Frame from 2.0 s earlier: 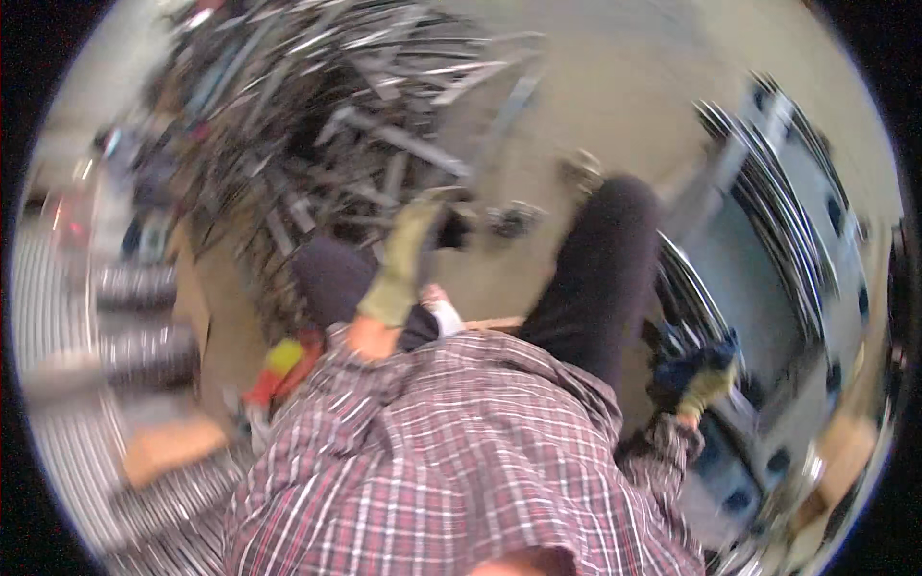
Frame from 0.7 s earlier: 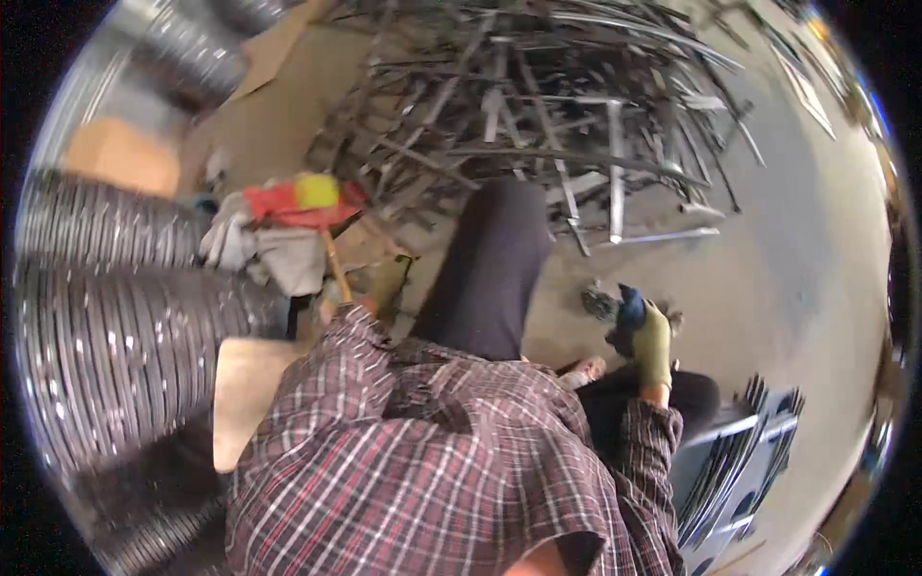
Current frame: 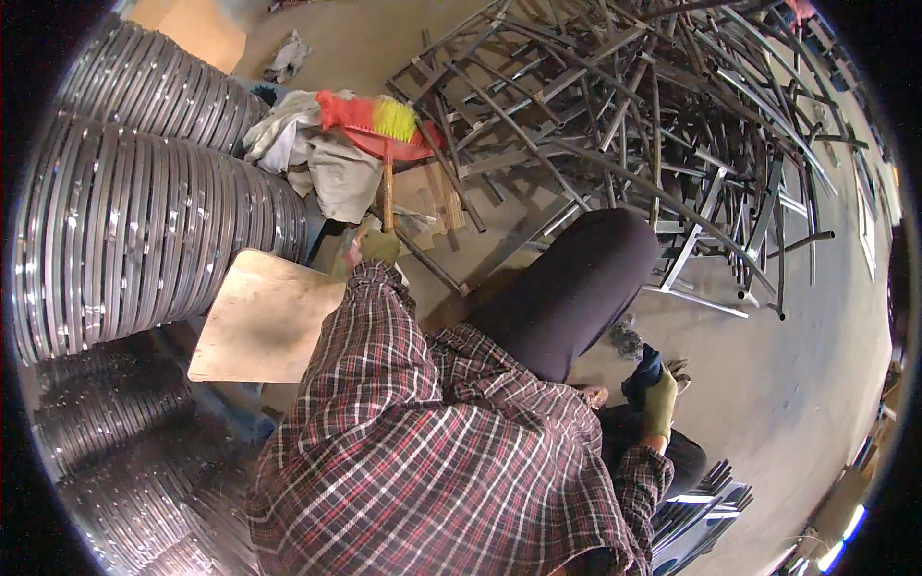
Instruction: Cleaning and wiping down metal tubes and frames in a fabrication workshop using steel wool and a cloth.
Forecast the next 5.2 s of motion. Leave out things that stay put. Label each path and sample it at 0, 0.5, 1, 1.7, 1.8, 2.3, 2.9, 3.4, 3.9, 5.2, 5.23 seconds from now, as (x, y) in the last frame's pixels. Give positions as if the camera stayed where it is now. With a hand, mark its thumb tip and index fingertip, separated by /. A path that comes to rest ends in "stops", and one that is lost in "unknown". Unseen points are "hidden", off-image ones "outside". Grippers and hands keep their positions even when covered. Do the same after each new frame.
H-shaped metal tube frame: (693, 230) (693, 230) (693, 230) (693, 230) (693, 230) (693, 230) (693, 230) (693, 230) (694, 212) (679, 309) (682, 313)
blue cloth: (643, 374) (643, 379) (641, 359) (653, 361) (653, 362) (643, 361) (645, 359) (648, 348) (664, 266) (657, 371) (659, 375)
left hand: (394, 227)/(382, 230) (456, 196)/(457, 201) (588, 118)/(587, 107) (685, 228)/(694, 197) (687, 230)/(693, 201) (694, 231)/(692, 208) (685, 224)/(693, 204) (659, 291)/(664, 276) (689, 235)/(697, 244) (741, 193)/(747, 213) (741, 197)/(745, 216)
right hand: (647, 375)/(649, 365) (643, 372)/(648, 365) (641, 373)/(644, 365) (654, 371)/(657, 365) (653, 372)/(656, 366) (645, 373)/(650, 363) (646, 371)/(652, 358) (654, 335)/(652, 330) (657, 270)/(674, 272) (653, 375)/(660, 369) (655, 380)/(664, 374)

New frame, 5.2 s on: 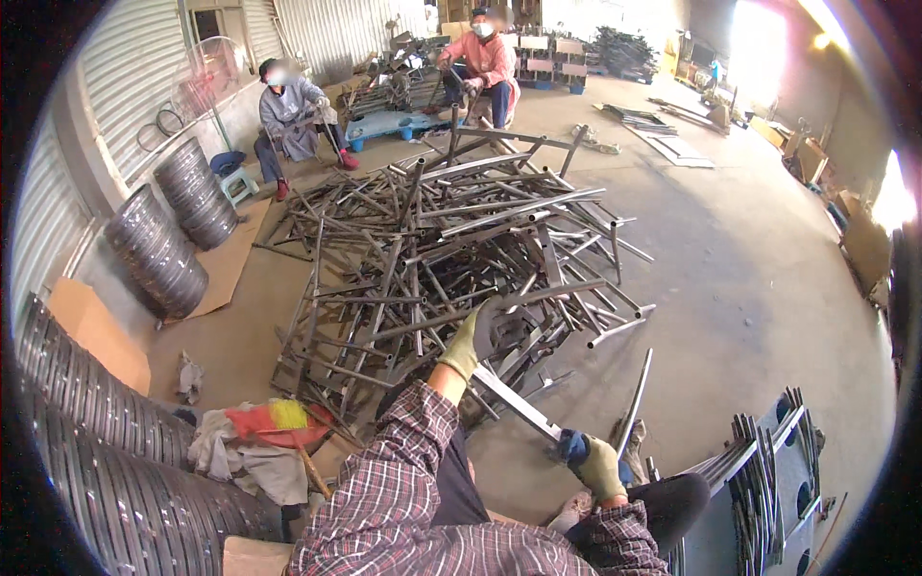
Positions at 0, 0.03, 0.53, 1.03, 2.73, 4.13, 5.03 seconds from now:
H-shaped metal tube frame: (519, 405) (520, 406) (558, 441) (632, 412) (696, 391) (633, 320) (640, 315)
blue cloth: (573, 446) (576, 447) (642, 451) (707, 419) (708, 441) (790, 291) (774, 298)
left hand: (498, 296)/(516, 301) (500, 299)/(516, 304) (444, 376)/(447, 338) (564, 376)/(568, 364) (677, 344)/(663, 333) (495, 302)/(509, 307) (513, 304)/(521, 306)
right hand: (573, 451)/(576, 442) (577, 452)/(580, 443) (645, 464)/(645, 449) (706, 425)/(702, 419) (725, 423)/(729, 415) (786, 275)/(791, 248) (770, 276)/(772, 258)

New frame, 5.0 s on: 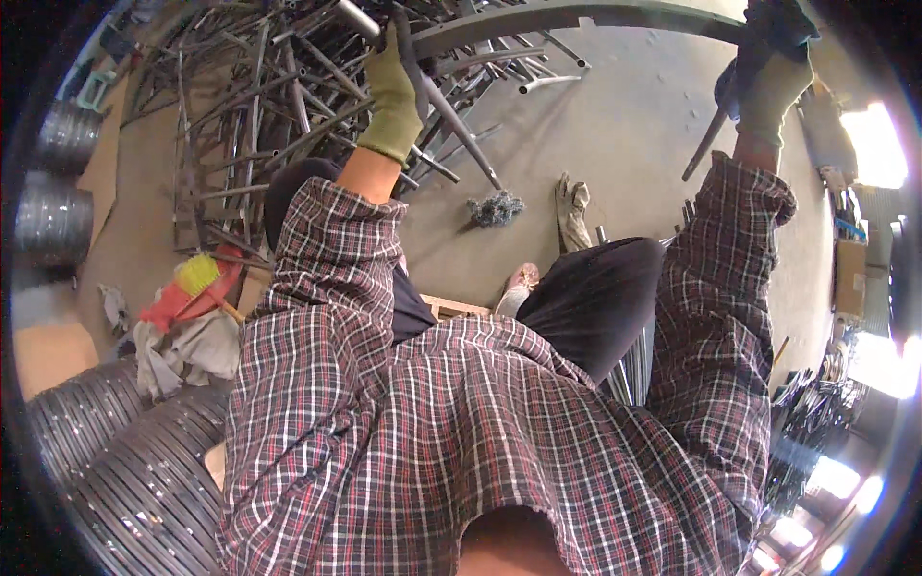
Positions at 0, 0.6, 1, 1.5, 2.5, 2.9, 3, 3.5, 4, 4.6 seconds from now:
H-shaped metal tube frame: (576, 13) (582, 20) (605, 56) (685, 120) (644, 83) (628, 87) (611, 88) (583, 12) (587, 27) (590, 16)
blue cloth: (764, 43) (763, 48) (737, 108) (693, 178) (682, 163) (665, 152) (698, 150) (799, 65) (808, 76) (781, 75)
left hand: (392, 22)/(405, 27) (382, 33)/(405, 37) (440, 14)/(454, 16) (725, 71)/(702, 48) (644, 2)/(623, 6) (626, 32)/(604, 21) (534, 12)/(528, 6) (376, 20)/(392, 13) (378, 17)/(397, 17) (385, 15)/(389, 13)
right hand: (760, 18)/(761, 4) (754, 21)/(756, 15) (755, 93)/(754, 83) (718, 159)/(716, 160) (696, 146)/(689, 142) (683, 137)/(680, 131) (727, 143)/(722, 130) (814, 63)/(807, 48) unknown

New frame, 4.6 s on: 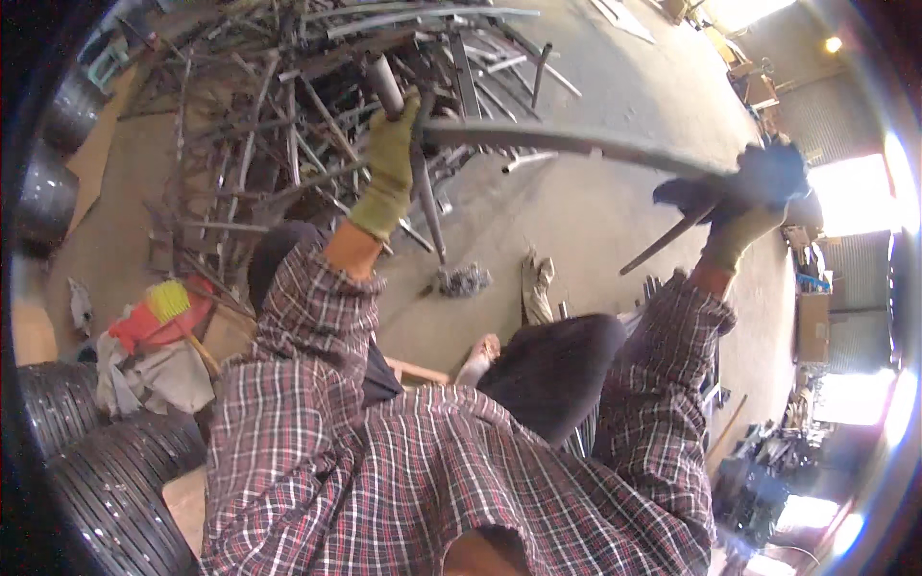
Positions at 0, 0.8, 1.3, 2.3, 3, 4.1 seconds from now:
H-shaped metal tube frame: (583, 141) (547, 213) (621, 261) (614, 232) (606, 158) (616, 220)
blue cloth: (742, 184) (637, 244) (626, 277) (626, 268) (657, 250) (620, 273)
left hand: (415, 109)/(417, 105) (442, 192)/(445, 190) (600, 279)/(617, 247) (622, 215)/(608, 194) (509, 59)/(499, 64) (614, 180)/(599, 166)
right hand: (761, 166)/(761, 151) (638, 227)/(638, 222) (650, 248)/(637, 245) (649, 248)/(639, 249) (667, 230)/(655, 217) (650, 255)/(644, 253)

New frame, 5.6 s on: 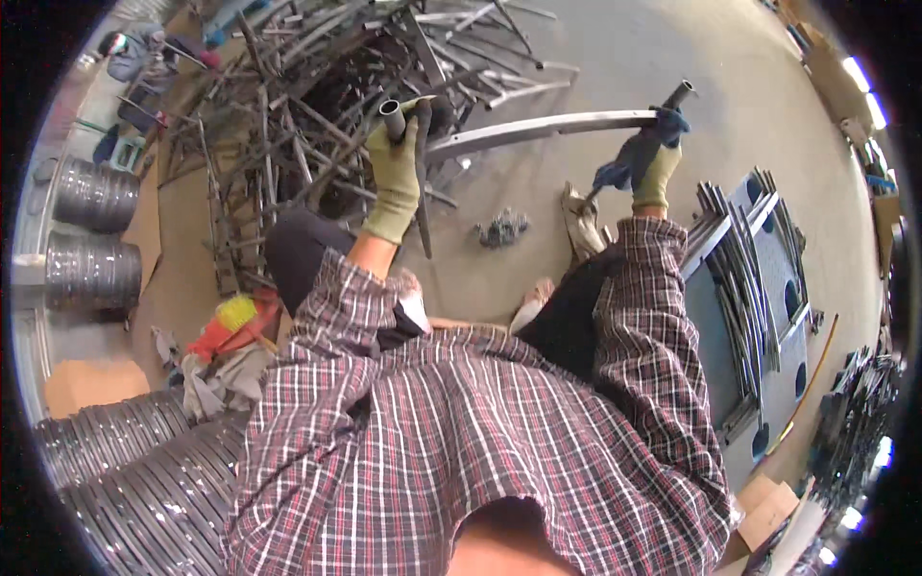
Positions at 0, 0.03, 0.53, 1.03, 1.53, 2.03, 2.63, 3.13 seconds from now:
H-shaped metal tube frame: (545, 127) (543, 130) (531, 127) (520, 123) (523, 130) (568, 140) (570, 155) (577, 146)
blue cloth: (644, 147) (641, 149) (531, 203) (501, 292) stops
steel wool clump: (501, 229) (501, 229) (507, 241) (511, 250) (543, 259) (503, 158) (487, 178) (473, 179)
left hand: (414, 113)/(421, 108) (415, 116)/(421, 111) (394, 111)/(389, 90) (406, 95)/(428, 97) (408, 104)/(441, 104) (429, 118)/(440, 96) (454, 138)/(456, 100) (437, 126)/(456, 105)
right hand: (653, 123)/(653, 115) (651, 126)/(651, 117) (504, 230)/(499, 206) (504, 260)/(516, 233) (543, 244)/(545, 245) (503, 136)/(508, 121) (466, 194)/(448, 162) (469, 183)/(465, 169)

